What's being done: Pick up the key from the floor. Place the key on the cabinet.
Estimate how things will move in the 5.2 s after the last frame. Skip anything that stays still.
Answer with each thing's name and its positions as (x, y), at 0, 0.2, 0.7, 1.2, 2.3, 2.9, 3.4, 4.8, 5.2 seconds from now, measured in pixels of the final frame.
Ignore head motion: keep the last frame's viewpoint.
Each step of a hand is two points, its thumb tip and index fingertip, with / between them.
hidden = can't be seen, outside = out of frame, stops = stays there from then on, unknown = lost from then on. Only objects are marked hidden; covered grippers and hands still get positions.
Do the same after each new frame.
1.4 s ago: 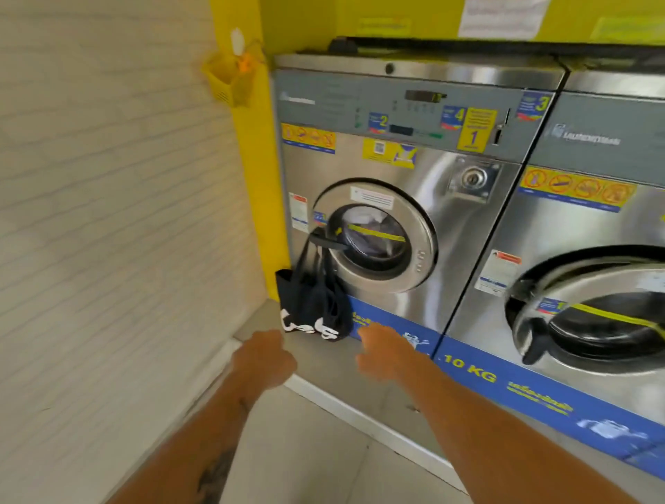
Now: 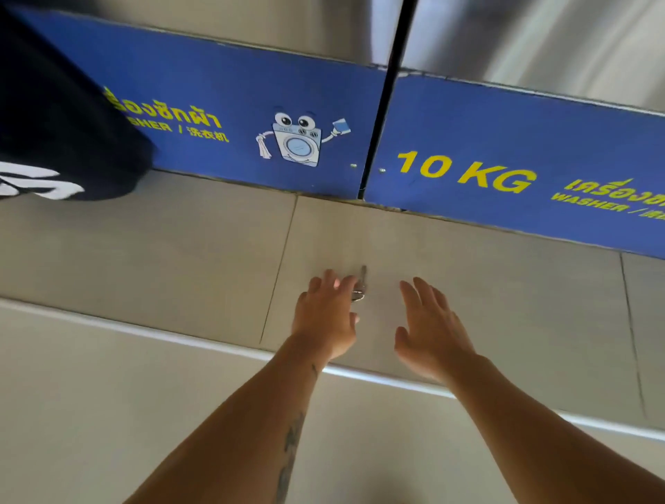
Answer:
small metal keys on a ring: (359, 289) (362, 294) (267, 262) hidden hidden hidden hidden hidden hidden
left hand: (353, 310)/(352, 282) (355, 300)/(350, 293) (267, 266)/(283, 269) unknown
right hand: (398, 327)/(405, 280) (402, 330)/(408, 283) (391, 313)/(397, 227) unknown

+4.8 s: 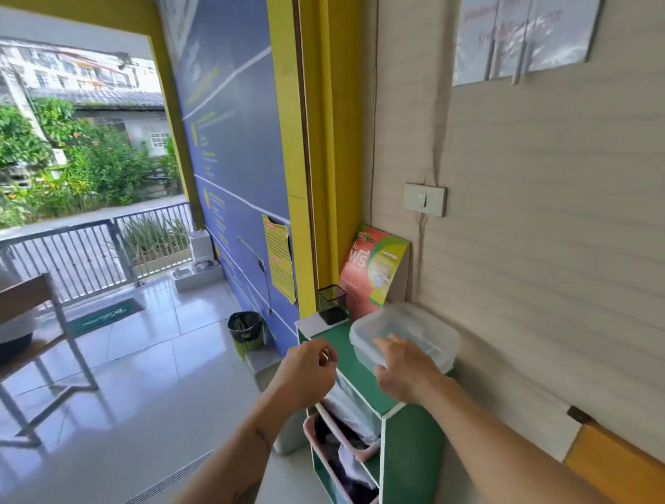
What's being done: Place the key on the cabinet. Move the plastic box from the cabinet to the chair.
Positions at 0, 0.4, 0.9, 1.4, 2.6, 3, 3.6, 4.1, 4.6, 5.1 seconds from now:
small metal keys on a ring: (325, 356) (332, 327) (341, 332) (348, 336) hidden hidden (342, 334) stops
translucent plastic box lid: (407, 330) (407, 330) (407, 330) (407, 330) (399, 331) (395, 317) (396, 332) (402, 334) (414, 332) (531, 462)
left hand: (327, 359)/(338, 359) (328, 325)/(336, 328) (345, 338)/(349, 339) (348, 332)/(356, 326) (351, 340)/(364, 325) (351, 340)/(364, 326) (371, 313)/(374, 307) (380, 322)/(379, 315) (394, 325)/(396, 306) (492, 439)/(494, 409)
right hand: (380, 359)/(379, 341) (364, 335)/(371, 318) (352, 340)/(375, 319) (352, 340)/(376, 315) (351, 337)/(377, 317) (355, 316)/(374, 313) (394, 333)/(421, 322) (407, 334)/(430, 334) (426, 339)/(454, 334) (559, 484)/(613, 489)

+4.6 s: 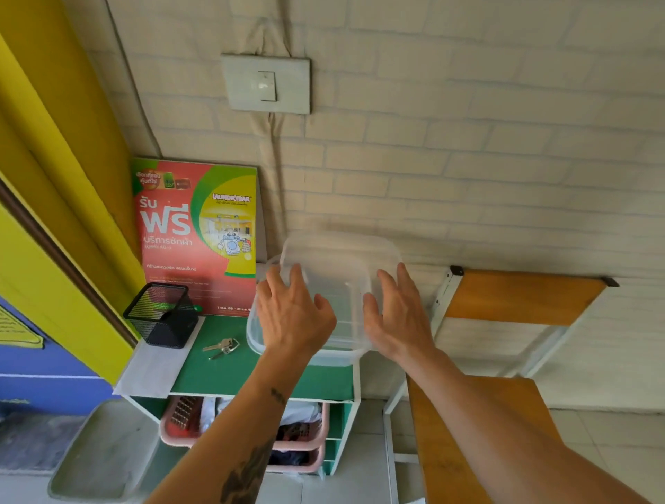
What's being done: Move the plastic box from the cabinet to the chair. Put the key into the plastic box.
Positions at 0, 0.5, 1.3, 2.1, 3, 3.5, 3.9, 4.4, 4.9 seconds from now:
small metal keys on a ring: (221, 347) (221, 347) (221, 347) (221, 347) (221, 347) (221, 347) (217, 334) (212, 317) hidden
translucent plastic box lid: (339, 290) (499, 337) (471, 429) stops
left hand: (323, 299)/(302, 270) (481, 346)/(456, 317) (446, 436)/(443, 415) (461, 379)/(466, 370) (251, 333)/(261, 315) (232, 360)/(234, 332) (227, 355)/(231, 350) (214, 314)/(224, 314) (293, 306)/(299, 314)
right hand: (373, 293)/(387, 267) (531, 342)/(543, 317) (484, 443)/(495, 420) (499, 380)/(491, 353) (344, 325)/(350, 293) (306, 360)/(313, 354) (311, 356)/(312, 357) (315, 358)/(313, 360) (318, 358)/(317, 360)

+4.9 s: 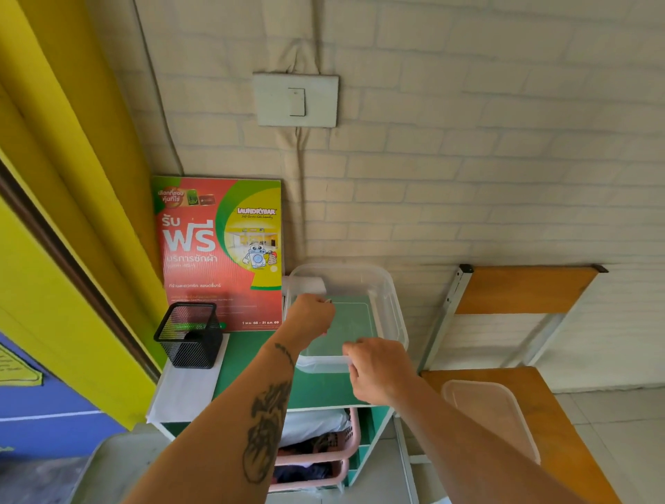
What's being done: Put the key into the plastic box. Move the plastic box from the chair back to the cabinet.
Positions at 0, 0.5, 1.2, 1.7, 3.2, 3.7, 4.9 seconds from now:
translucent plastic box lid: (490, 419) (490, 419) (490, 419) (490, 419) (520, 395) (515, 314) (343, 305)
left hand: (324, 314)/(330, 321) (325, 325)/(325, 329) (397, 298)/(409, 289) (508, 388)/(503, 373) (489, 393)/(467, 368) (479, 314)/(454, 285) (304, 312)/(292, 290)
right hand: (356, 364)/(356, 365) (359, 368)/(354, 359) (438, 347)/(431, 322) (557, 398)/(548, 378) (540, 399)/(544, 390) (545, 315)/(555, 291) (371, 301)/(381, 289)

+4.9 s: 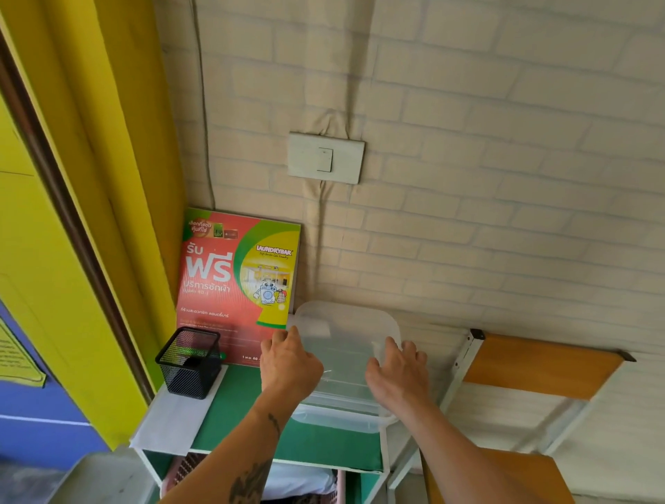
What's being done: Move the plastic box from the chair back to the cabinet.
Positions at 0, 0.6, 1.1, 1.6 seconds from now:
left hand: (304, 356)/(295, 331) (306, 359)/(298, 331) (329, 351)/(319, 317) (329, 348)/(318, 316)
right hand: (373, 354)/(385, 343) (369, 366)/(390, 338) (353, 357)/(373, 325) (352, 355)/(370, 322)

